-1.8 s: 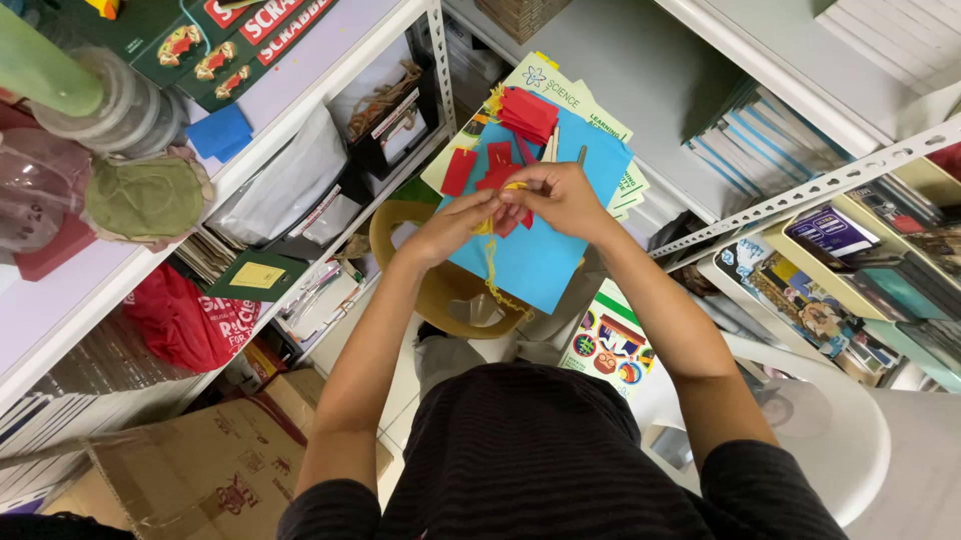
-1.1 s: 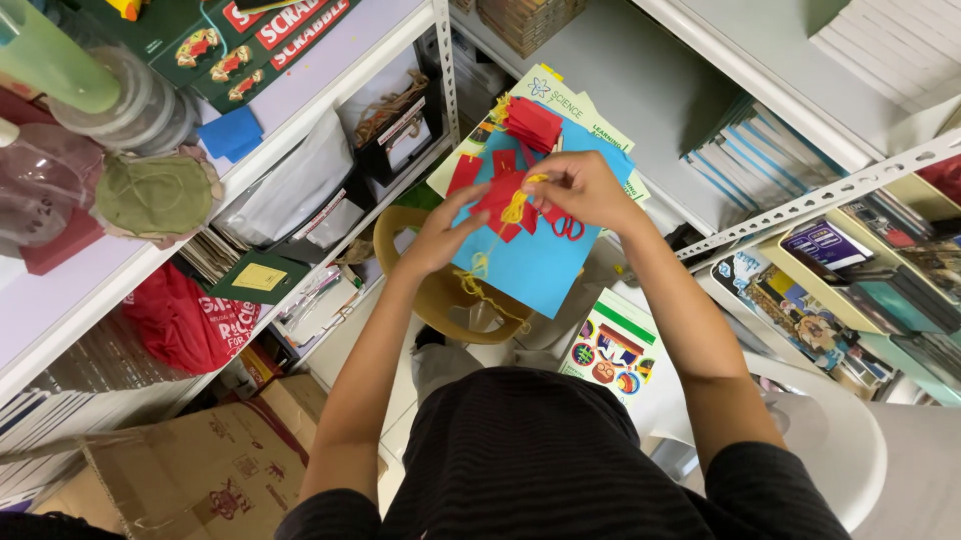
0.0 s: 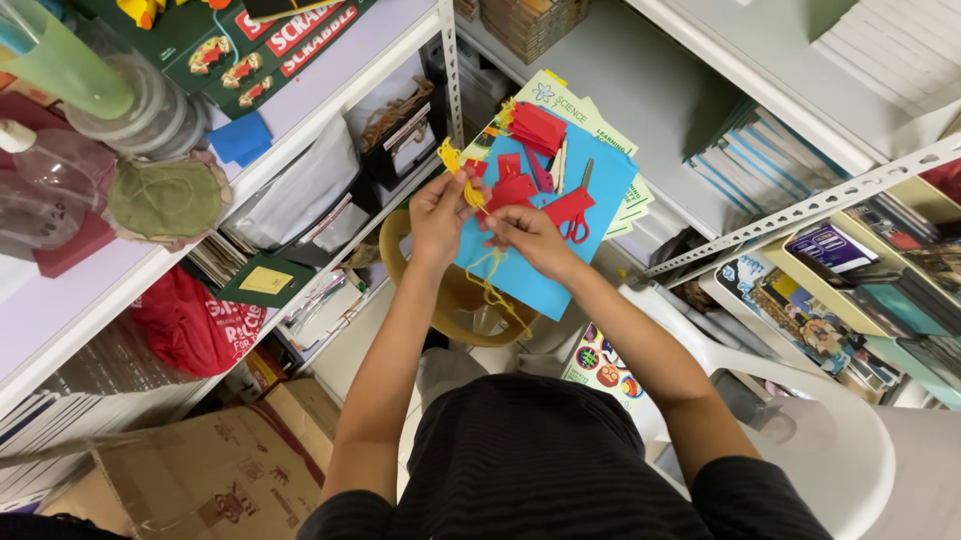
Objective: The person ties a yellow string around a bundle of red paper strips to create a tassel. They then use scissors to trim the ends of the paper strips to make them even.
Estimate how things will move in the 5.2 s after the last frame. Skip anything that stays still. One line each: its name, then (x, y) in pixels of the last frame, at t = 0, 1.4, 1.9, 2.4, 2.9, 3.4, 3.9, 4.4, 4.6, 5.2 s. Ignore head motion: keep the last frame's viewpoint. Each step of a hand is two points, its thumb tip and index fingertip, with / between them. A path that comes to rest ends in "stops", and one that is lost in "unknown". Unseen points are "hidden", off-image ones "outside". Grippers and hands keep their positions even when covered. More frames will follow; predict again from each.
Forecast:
yellow yarn bundle: (463, 175) (498, 208) (497, 216) (432, 196) (467, 213) (474, 218) (479, 206) (483, 186) stops
left hand: (459, 175)/(471, 175) (499, 211)/(502, 214) (500, 218)/(504, 225) (432, 194)/(441, 195) (467, 214)/(476, 217) (475, 223)/(476, 229) (483, 208)/(483, 212) (487, 198)/(483, 193) stops
right hand: (493, 222)/(483, 226) (511, 207)/(507, 200) (511, 218)/(505, 212) (564, 194)/(559, 197) (488, 223)/(482, 199) (496, 196)/(494, 208) (507, 183)/(496, 181) (499, 166)/(479, 166) (496, 168)/(474, 166) (493, 171)/(487, 181)

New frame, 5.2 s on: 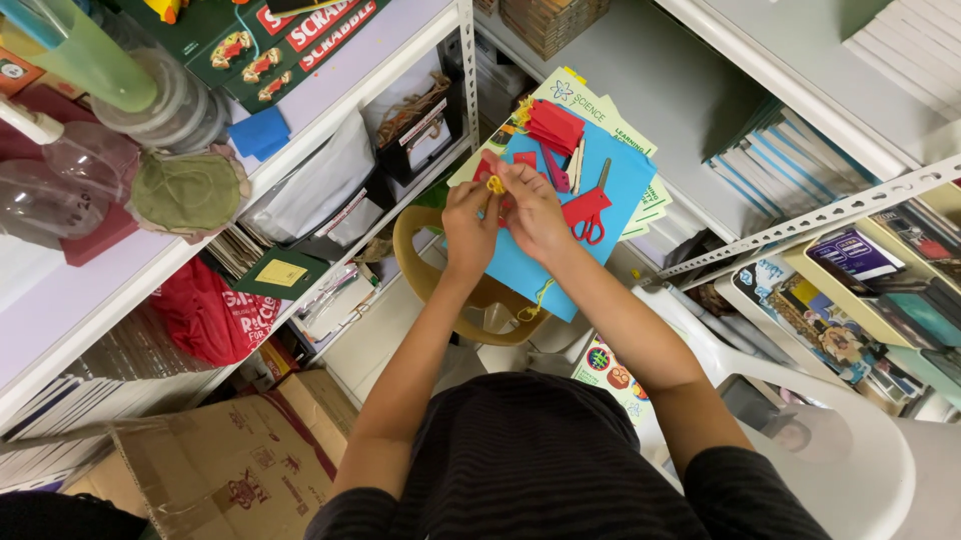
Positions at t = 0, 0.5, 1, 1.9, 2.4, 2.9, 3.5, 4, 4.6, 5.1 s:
yellow yarn bundle: (494, 187) (472, 187) (462, 176) (402, 172) (453, 179) (485, 198) (500, 213) (469, 236) (464, 242) (472, 246)
left hand: (496, 195)/(495, 188) (480, 187)/(485, 191) (464, 177)/(475, 170) (412, 172)/(422, 170) (461, 182)/(470, 182) (488, 204)/(490, 207) (502, 226)/(500, 232) (485, 232)/(488, 230) (478, 240)/(481, 244) (485, 243)/(486, 247)
right hand: (509, 167)/(502, 176) (508, 180)/(493, 171) (496, 207)/(489, 209) (562, 177)/(554, 155) (478, 222)/(469, 205) (504, 206)/(509, 210) (513, 203)/(512, 204) (489, 247)/(454, 212) (478, 245)/(474, 216) (500, 242)/(479, 217)

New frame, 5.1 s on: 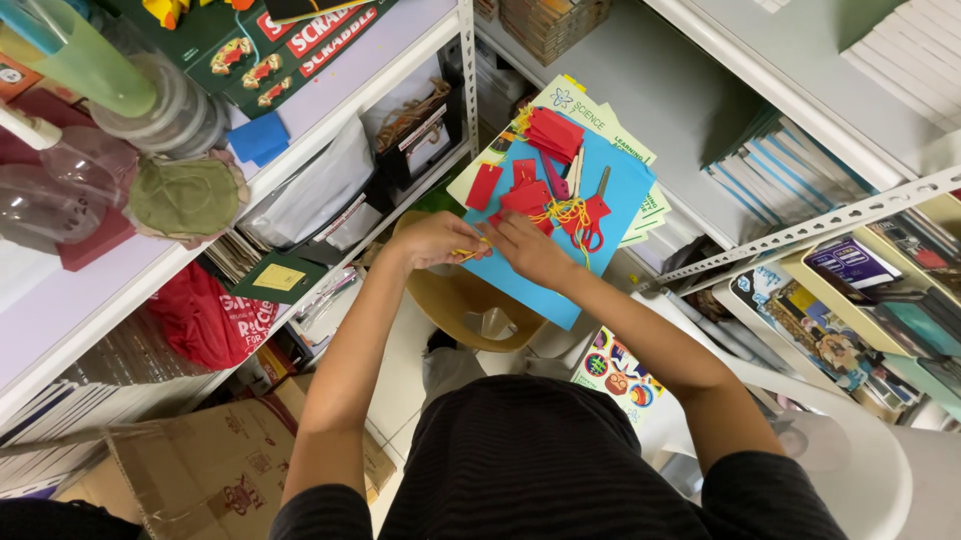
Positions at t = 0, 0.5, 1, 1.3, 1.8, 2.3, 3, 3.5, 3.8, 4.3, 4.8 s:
yellow yarn bundle: (471, 251) (480, 238) (489, 245) (501, 238) (492, 251) (485, 228) (497, 212) (509, 209) (499, 198) (499, 206) (543, 213)
left hand: (485, 247)/(486, 252) (485, 235)/(490, 240) (507, 225)/(512, 221) (468, 203)/(504, 213) (508, 242)/(510, 237) (494, 215)/(492, 209) (499, 203)/(500, 196) (504, 202)/(505, 187) (495, 193)/(497, 185) (491, 196)/(491, 185) (536, 200)/(540, 186)
right hand: (500, 247)/(479, 222) (512, 219)/(512, 235) (511, 234)/(514, 229) (518, 230)/(523, 226) (520, 239)/(514, 239) (525, 223)/(523, 213) (507, 219)/(504, 201) (531, 196)/(523, 174) (513, 209)/(508, 202) (546, 217)/(548, 191) (557, 195)/(538, 219)

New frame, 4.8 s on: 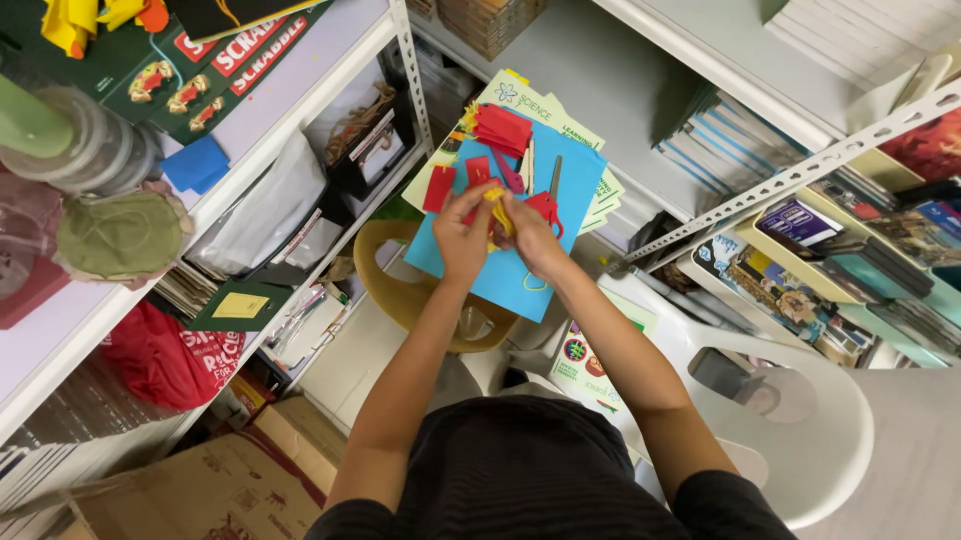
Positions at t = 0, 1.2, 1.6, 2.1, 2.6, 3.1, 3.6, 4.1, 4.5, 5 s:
yellow yarn bundle: (499, 212) (483, 233) (496, 226) (471, 230) (413, 200) (466, 249) (487, 237) (426, 196) (354, 184) (408, 197)
left hand: (490, 200)/(492, 185) (494, 250)/(481, 190) (502, 232)/(503, 212) (482, 205)/(489, 208) (412, 181)/(424, 172) (470, 233)/(481, 226) (484, 223)/(492, 224) (412, 173)/(427, 171) (340, 154)/(356, 151) (400, 170)/(414, 169)
right hand: (510, 192)/(495, 217) (490, 213)/(503, 214) (497, 216)/(507, 214) (528, 204)/(527, 207) (552, 201)/(538, 175) (497, 231)/(480, 217) (498, 226)/(496, 214) (494, 223)/(491, 212) (530, 195)/(524, 187) (429, 213)/(425, 197)

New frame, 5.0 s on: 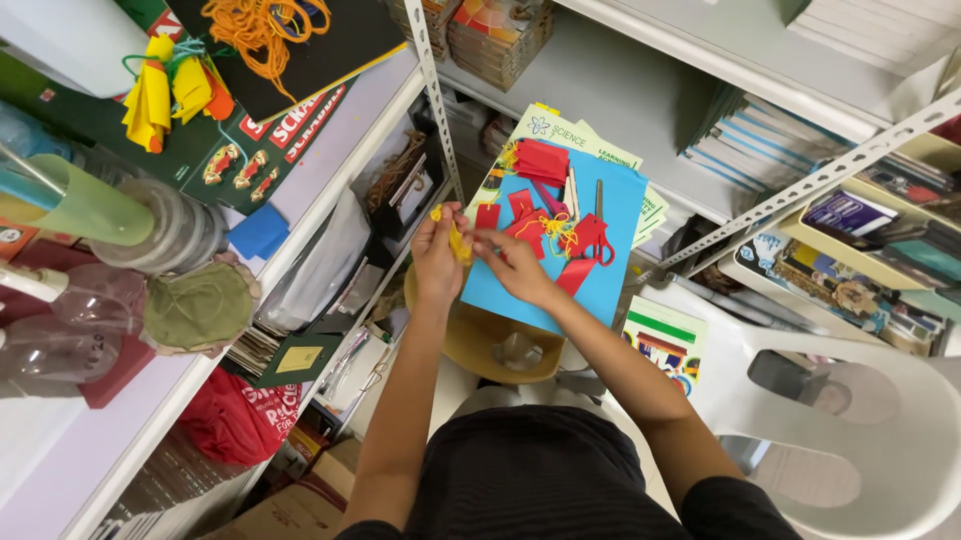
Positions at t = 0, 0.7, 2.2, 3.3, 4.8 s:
yellow yarn bundle: (453, 235) (482, 228) (522, 244) (521, 256) (522, 260)
left hand: (443, 212)/(455, 208) (483, 211)/(495, 214) (525, 244)/(531, 248) (509, 212)/(523, 259) (522, 219)/(527, 247)
right hand: (477, 248)/(470, 234) (541, 250)/(537, 245) (544, 253)/(541, 242) (528, 263)/(504, 240) (528, 294)/(508, 245)

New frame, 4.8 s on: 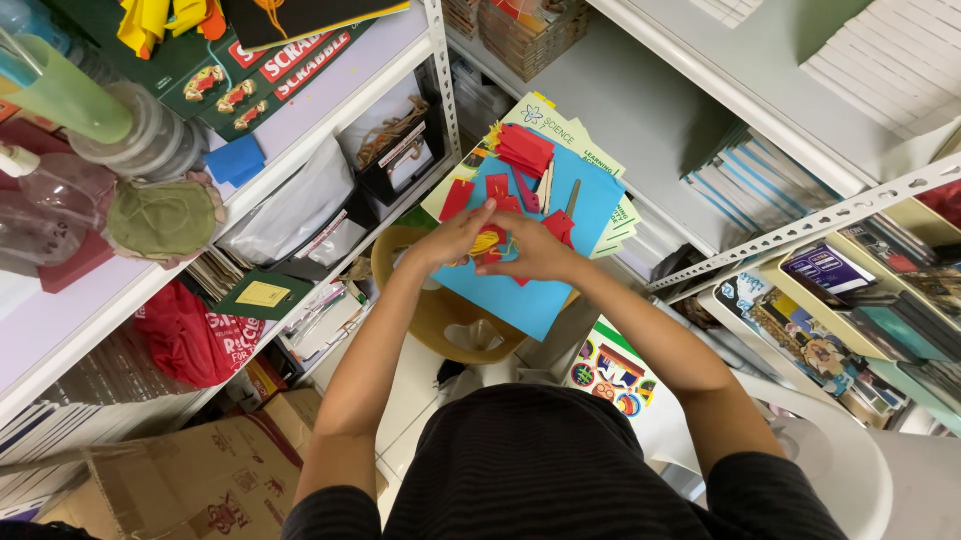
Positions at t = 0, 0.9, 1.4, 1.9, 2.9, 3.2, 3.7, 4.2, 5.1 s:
yellow yarn bundle: (483, 241) (482, 251) (490, 249) (496, 255) (490, 224) (496, 212) (507, 212) (467, 216) (455, 203)
left hand: (491, 200)/(495, 232) (490, 213)/(505, 232) (500, 249)/(506, 251) (476, 225)/(487, 215) (490, 226)/(491, 243) (494, 214)/(509, 223) (510, 217)/(519, 205) (455, 204)/(470, 205) (446, 191)/(459, 190)
right hand: (480, 275)/(470, 223) (507, 257)/(499, 247) (514, 248)/(506, 234) (527, 244)/(519, 237) (529, 231)/(522, 221) (519, 217)/(519, 205) (516, 221)/(519, 210) (503, 243)/(495, 229) (483, 237)/(478, 226)

